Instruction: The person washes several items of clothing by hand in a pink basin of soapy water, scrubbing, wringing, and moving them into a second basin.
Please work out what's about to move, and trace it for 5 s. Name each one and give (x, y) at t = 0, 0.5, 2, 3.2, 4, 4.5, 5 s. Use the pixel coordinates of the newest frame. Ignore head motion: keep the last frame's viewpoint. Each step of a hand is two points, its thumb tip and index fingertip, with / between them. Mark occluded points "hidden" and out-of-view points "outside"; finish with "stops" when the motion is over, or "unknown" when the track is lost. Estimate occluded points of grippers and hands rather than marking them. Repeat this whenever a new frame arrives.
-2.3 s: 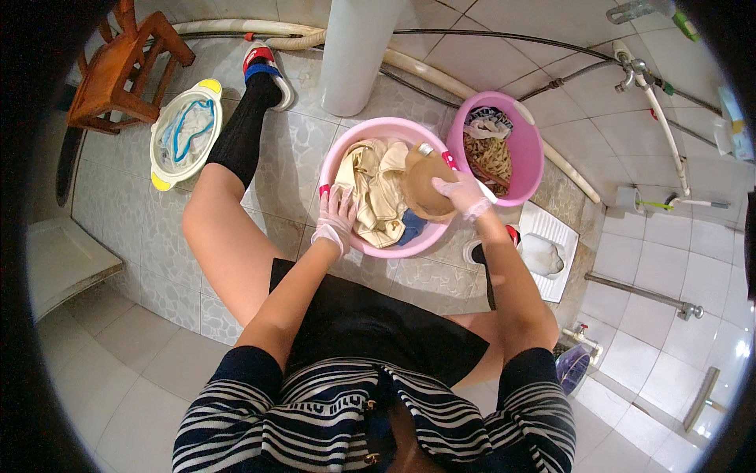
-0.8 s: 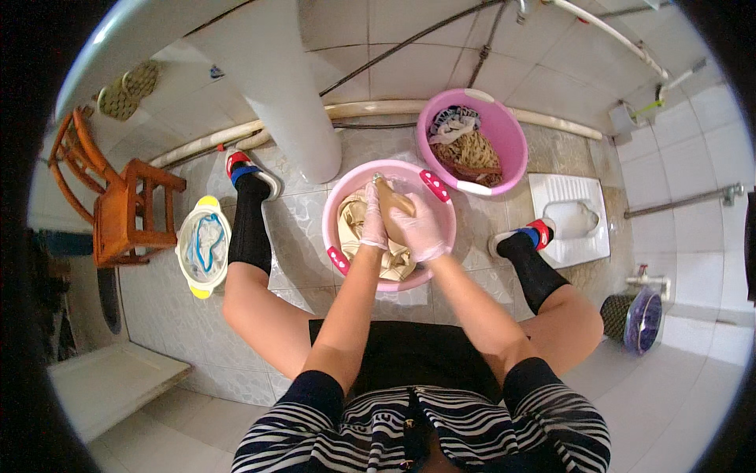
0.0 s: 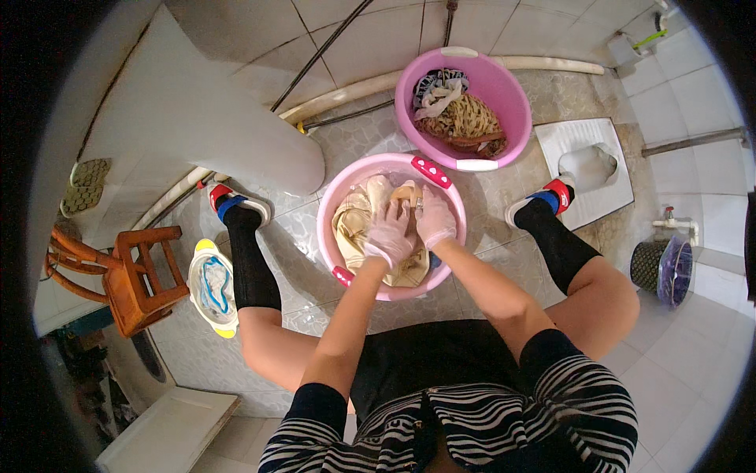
tan garment: (406, 196) (405, 204) (396, 229) (366, 239) (374, 252) (387, 250) (456, 110)
left hand: (414, 229)/(401, 199) (422, 243)/(405, 201) (415, 229)/(414, 212) (364, 221)/(356, 211) (411, 274)/(407, 258) (404, 245)/(399, 241) (358, 250)/(355, 238)
right hand: (419, 213)/(425, 191) (413, 212)/(418, 184) (430, 209)/(390, 220) (368, 267)/(367, 242) (368, 304)/(367, 298) (382, 270)/(382, 253) (460, 140)/(480, 107)

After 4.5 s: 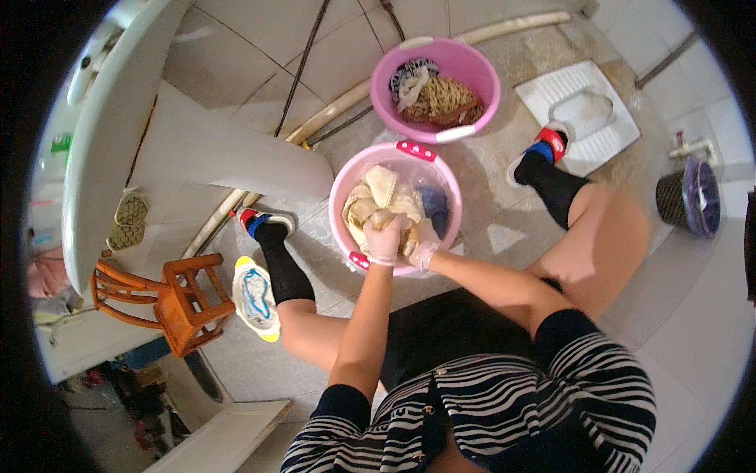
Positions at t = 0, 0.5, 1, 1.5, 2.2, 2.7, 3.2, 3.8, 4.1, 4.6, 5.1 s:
tan garment: (395, 228) (425, 91) (437, 99) stops
cream garment: (376, 199) (376, 199) (386, 214) (330, 214) (383, 200) (393, 193) (392, 196) (327, 243) (317, 247) (386, 210) (396, 201)
left hand: (401, 217)/(396, 214) (368, 233)/(365, 225) (398, 243)/(394, 236) (379, 224)/(335, 209) (385, 220)/(346, 199) (406, 232)/(391, 199) (398, 219)/(390, 198) (331, 175)/(326, 153) (310, 185)/(300, 159) (370, 221)/(367, 214) (398, 231)/(392, 218)
right hand: (392, 246)/(391, 233) (431, 115)/(439, 81) (408, 201)/(414, 192) (319, 171)/(327, 168) (404, 173)/(414, 158) (418, 215)/(411, 185) (410, 202)/(407, 199) (291, 170)/(271, 180) (250, 172)/(219, 183) (415, 217)/(408, 176) (424, 224)/(424, 204)

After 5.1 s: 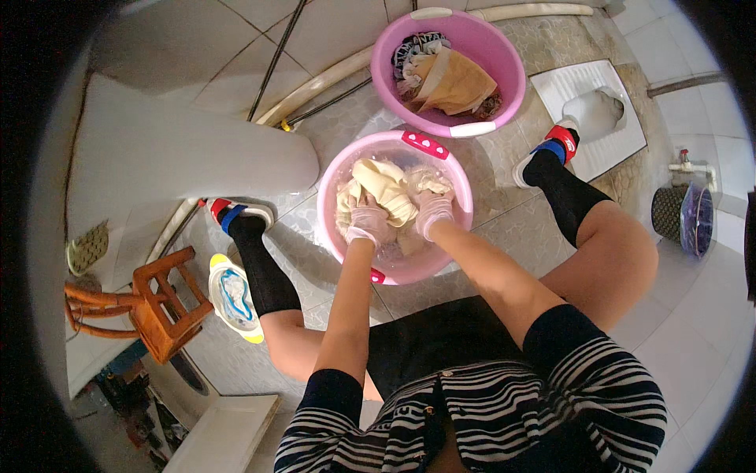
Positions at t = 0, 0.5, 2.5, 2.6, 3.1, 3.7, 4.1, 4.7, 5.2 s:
cream garment: (390, 195) (384, 193) (394, 234) (394, 231) (397, 209) (398, 207) (393, 222) (265, 263) (354, 224)
left hand: (391, 229)/(384, 212) (372, 220)/(366, 208) (380, 212)/(383, 203) (381, 227)/(367, 195) (408, 246)/(391, 196) (399, 236)/(386, 212) (427, 233)/(378, 177) (373, 210)/(348, 180) (304, 243)/(352, 205)
right hand: (419, 220)/(419, 196) (403, 200)/(407, 176) (374, 264)/(350, 195) (381, 219)/(371, 183) (423, 225)/(416, 222) (420, 226)/(415, 221) (386, 198)/(387, 181) (248, 374)/(247, 353) (442, 183)/(391, 208)

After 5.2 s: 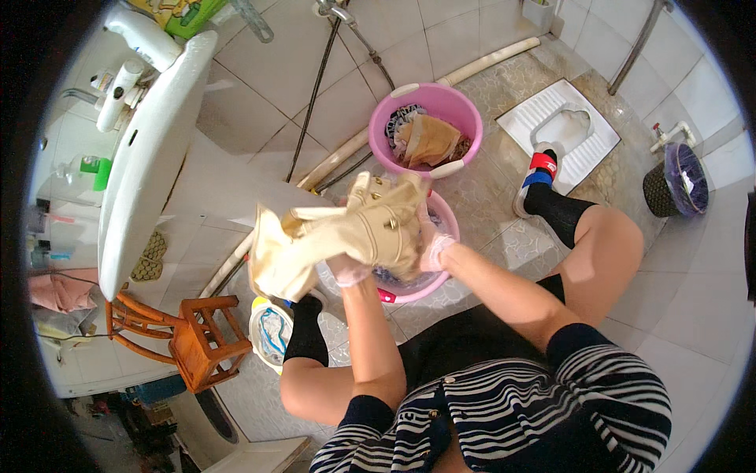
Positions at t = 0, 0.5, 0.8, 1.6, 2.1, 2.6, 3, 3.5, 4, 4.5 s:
cream garment: (354, 232) (366, 240) (359, 237) (352, 219) (352, 246) (338, 236) (357, 236) (356, 237) (351, 228) (324, 205)
left hand: (317, 233)/(345, 205) (312, 271)/(326, 256) (325, 220)/(337, 211) (298, 228)/(308, 206) (317, 266)/(325, 247) (342, 233)/(355, 225) (360, 214)/(373, 206) (321, 241)/(346, 217) (341, 225)/(339, 218) (356, 229)/(325, 222)
right hand: (418, 203)/(387, 231) (418, 196)/(396, 189) (403, 227)/(396, 227) (408, 200)/(384, 197) (432, 206)/(391, 199) (367, 273)/(341, 238) (407, 295)/(394, 279) (417, 278)/(396, 254) (421, 297)/(396, 292) (388, 216)/(364, 243)

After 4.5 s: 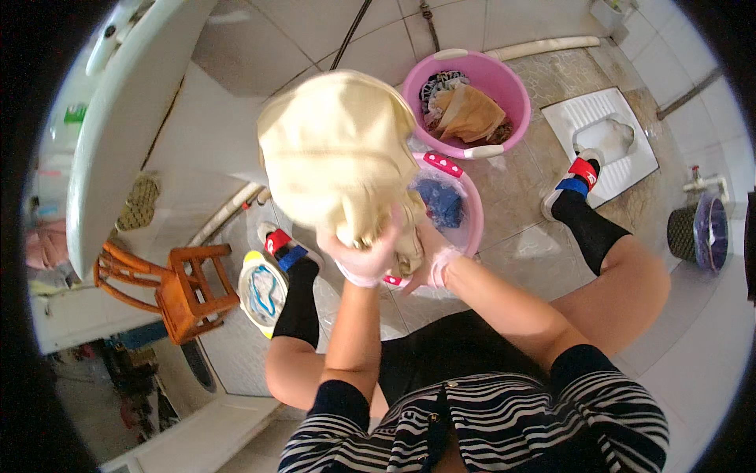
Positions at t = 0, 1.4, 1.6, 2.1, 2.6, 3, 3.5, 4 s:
cream garment: (348, 171) (389, 223) (394, 230) (395, 227) (411, 212) (412, 242) (436, 208) (420, 219)
left hand: (386, 213)/(349, 198) (372, 209)/(374, 207) (378, 218)/(376, 209) (370, 213)/(373, 207) (409, 218)/(408, 203) (437, 239)/(433, 209) (424, 219)/(421, 207) (426, 219)/(415, 208)
right hand: (421, 197)/(386, 220) (410, 277)/(407, 266) (409, 275)/(406, 265) (417, 242)/(418, 231) (404, 137)/(372, 139) (371, 216)/(373, 209) (415, 145)/(420, 155) (380, 215)/(373, 197)

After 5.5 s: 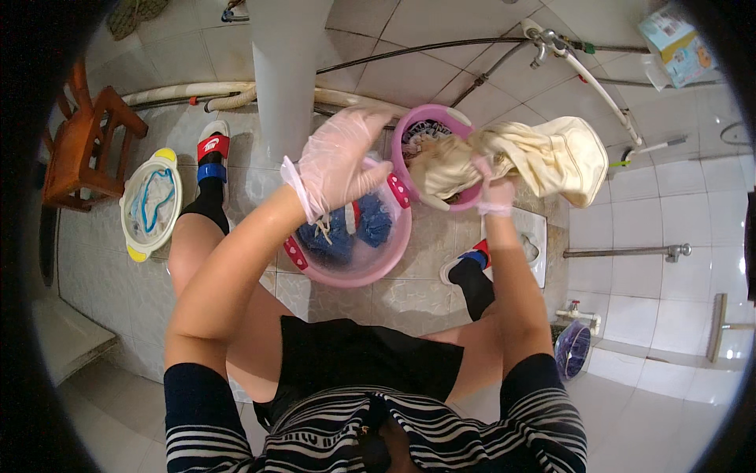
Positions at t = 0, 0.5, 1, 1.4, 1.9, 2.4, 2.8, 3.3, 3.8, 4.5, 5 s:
cream garment: (514, 160) (452, 139) stops
blue denim shorts with red waistband: (345, 228) (345, 228) (345, 228) (364, 227) (383, 256) (399, 238) (378, 214) (363, 219) (363, 228) (410, 225) (417, 238)
left hand: (395, 172)/(397, 114) (337, 203)/(340, 190) (352, 166)/(347, 173) (356, 202)/(350, 180) (373, 207)/(373, 189) (335, 222)/(358, 208) (344, 259)/(353, 199) (340, 248)/(355, 208) (332, 195)/(338, 214) (355, 238)/(365, 216) (314, 199)/(316, 191)
right hand: (481, 161)/(493, 145) (442, 193)/(445, 186) (372, 232)/(372, 208) (399, 225)/(393, 211) (448, 204)/(432, 176) (397, 236)/(391, 225) (344, 251)/(354, 215) (353, 234)/(357, 212) (343, 240)/(340, 230) (386, 220)/(380, 212) (374, 221)/(368, 208)

